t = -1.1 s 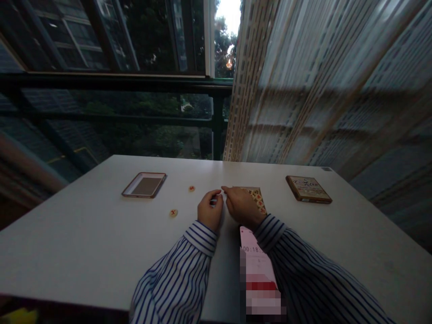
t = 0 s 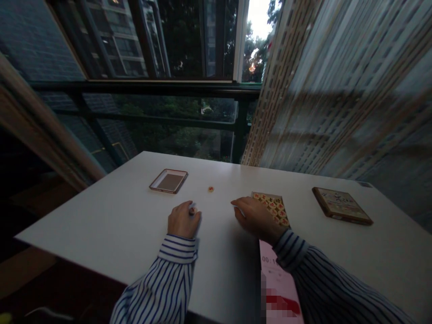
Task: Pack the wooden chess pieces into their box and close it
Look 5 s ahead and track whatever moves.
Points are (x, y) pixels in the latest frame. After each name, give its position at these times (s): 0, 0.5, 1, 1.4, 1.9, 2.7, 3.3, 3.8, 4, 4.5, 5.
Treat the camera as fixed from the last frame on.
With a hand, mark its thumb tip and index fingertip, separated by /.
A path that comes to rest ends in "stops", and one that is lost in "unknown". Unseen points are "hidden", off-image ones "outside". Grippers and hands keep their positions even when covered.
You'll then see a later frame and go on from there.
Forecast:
round wooden chess piece: (193, 206) (194, 208) (200, 205) (201, 205) (208, 203) (234, 184) (248, 190) (254, 195) (258, 196) (262, 197) (261, 198)
left hand: (197, 212)/(193, 202) (194, 210)/(193, 203) (201, 208)/(197, 198) (205, 208)/(200, 200) (215, 206)/(209, 197) (240, 187)/(235, 178) (252, 193)/(247, 187) (258, 199)/(253, 191) (260, 200)/(257, 193) (260, 198)/(260, 194) (258, 197)/(257, 195)
right hand: (237, 208)/(231, 204) (229, 212)/(223, 210) (231, 213)/(224, 210) (231, 212)/(225, 209) (237, 206)/(230, 203) (251, 194)/(245, 190) (262, 188)/(255, 184) (266, 194)/(260, 192) (263, 196)/(258, 195) (266, 196)/(261, 196) (266, 196)/(262, 197)

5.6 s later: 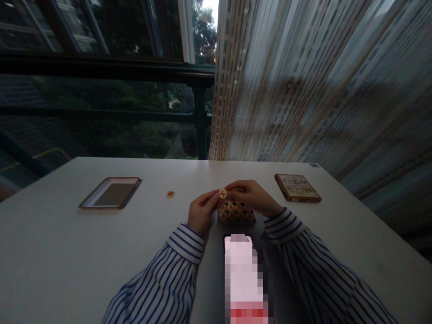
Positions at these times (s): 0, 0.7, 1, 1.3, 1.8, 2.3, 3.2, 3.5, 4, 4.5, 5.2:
round wooden chess piece: (223, 193) (223, 195) (224, 196) (224, 197) (224, 195) (224, 194) (224, 194) (224, 194) (232, 185) (238, 187) (239, 190)
right hand: (228, 194)/(223, 192) (228, 195)/(222, 193) (228, 195)/(223, 193) (229, 195)/(222, 194) (228, 193)/(224, 193) (228, 193)/(223, 192) (227, 198)/(221, 191) (227, 198)/(222, 191) (235, 190)/(230, 181) (239, 190)/(237, 184) (239, 193)/(237, 190)

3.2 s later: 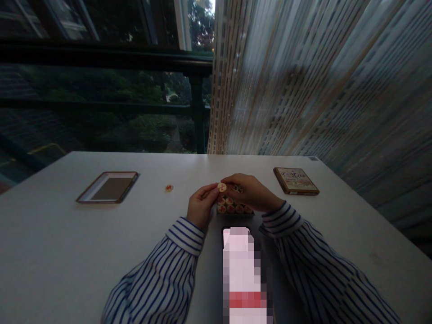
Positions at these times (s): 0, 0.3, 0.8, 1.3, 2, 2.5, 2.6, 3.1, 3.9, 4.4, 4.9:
round wooden chess piece: (222, 187) (223, 187) (230, 178) (236, 180) (238, 184) stops
right hand: (225, 191)/(220, 184) (225, 191)/(220, 184) (233, 184)/(229, 175) (237, 183)/(235, 177) (237, 186)/(236, 183) stops

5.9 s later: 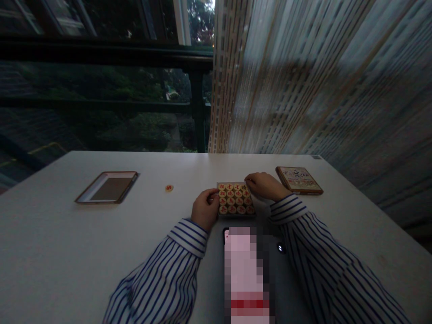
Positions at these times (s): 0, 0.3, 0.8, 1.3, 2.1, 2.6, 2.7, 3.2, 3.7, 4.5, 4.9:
left hand: (218, 196)/(219, 191) (218, 198)/(219, 192) (218, 198)/(219, 191) (218, 198)/(219, 191) (219, 197)/(219, 192) (215, 192)/(215, 188) (214, 190)/(214, 188) (212, 186)/(213, 186) (177, 185)/(178, 185) (171, 189)/(169, 183) (171, 187)/(169, 181)
right hand: (248, 181)/(246, 183) (247, 182)/(245, 184) (247, 182)/(245, 185) (247, 182)/(245, 185) (247, 182)/(245, 184) (247, 175)/(244, 175) (243, 176)/(240, 177) (231, 184)/(230, 185) (227, 185)/(226, 186) (196, 199)/(199, 203) (196, 200)/(196, 203)

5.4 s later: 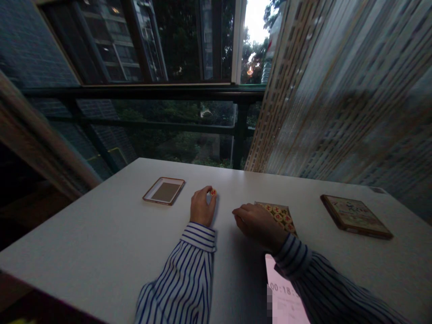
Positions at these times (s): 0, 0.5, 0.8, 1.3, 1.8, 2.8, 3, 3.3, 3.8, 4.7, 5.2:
round wooden chess piece: (213, 192) (222, 193) (227, 195) (234, 200) (238, 202) (276, 191) (282, 187) (288, 191) stops
left hand: (214, 195)/(212, 188) (223, 197)/(221, 190) (228, 200)/(225, 192) (235, 204)/(232, 196) (239, 207)/(237, 198) (275, 196)/(273, 185) (281, 193)/(279, 181) (286, 197)/(287, 186) (289, 194)/(285, 189) (283, 189)/(281, 185) (284, 190)/(281, 189)
right hand: (237, 216)/(236, 219) (241, 212)/(239, 214) (247, 209)/(243, 207) (263, 202)/(259, 200) (273, 203)/(268, 202) (292, 192)/(283, 191) (294, 187)/(287, 187) (293, 189)/(287, 188) (294, 190)/(286, 190) (291, 194)/(284, 191) (290, 195)/(284, 191)

